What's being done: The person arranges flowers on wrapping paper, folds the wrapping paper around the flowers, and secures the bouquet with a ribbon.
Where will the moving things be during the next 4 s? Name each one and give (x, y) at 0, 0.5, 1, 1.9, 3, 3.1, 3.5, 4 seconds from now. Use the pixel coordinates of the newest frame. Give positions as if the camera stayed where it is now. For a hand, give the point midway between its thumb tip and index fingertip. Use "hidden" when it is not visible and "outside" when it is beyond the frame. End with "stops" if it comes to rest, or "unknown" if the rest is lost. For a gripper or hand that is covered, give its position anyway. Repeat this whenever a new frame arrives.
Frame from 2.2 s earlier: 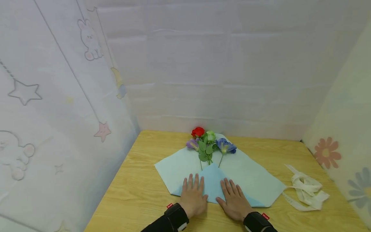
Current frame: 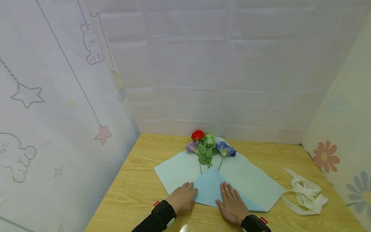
flower bouquet in light blue wrapping paper: (216, 177) (216, 176) (218, 176) (225, 173) stops
left hand: (201, 199) (182, 182) (196, 175) (232, 188) (223, 193) (221, 192) (209, 173) (203, 155)

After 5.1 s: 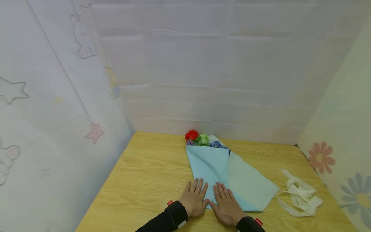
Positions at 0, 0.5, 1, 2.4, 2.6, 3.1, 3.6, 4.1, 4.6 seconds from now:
flower bouquet in light blue wrapping paper: (217, 174) (217, 174) (217, 174) (218, 173) (217, 173) (211, 170) (215, 173) (208, 171) (206, 169)
left hand: (213, 192) (213, 193) (213, 193) (213, 193) (214, 192) (221, 186) unknown
right hand: (216, 195) (217, 196) (245, 204) (263, 177) (256, 168) (241, 161) (255, 178) (228, 175) (207, 185)

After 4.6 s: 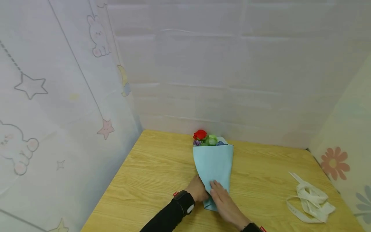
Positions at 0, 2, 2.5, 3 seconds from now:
left hand: (213, 185) (197, 164) (213, 193) unknown
right hand: (215, 186) (215, 193) (219, 186) (222, 177)

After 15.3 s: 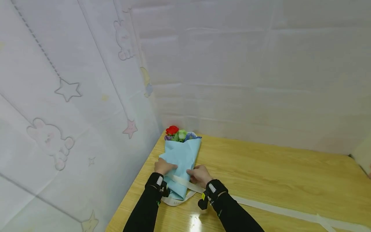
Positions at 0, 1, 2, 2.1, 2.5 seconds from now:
flower bouquet in light blue wrapping paper: (180, 162) (183, 159) (182, 144) (183, 141) (192, 137)
left hand: (172, 163) (177, 160) (173, 140) (174, 139) (174, 129)
right hand: (192, 171) (194, 164) (193, 149) (194, 147) (204, 143)

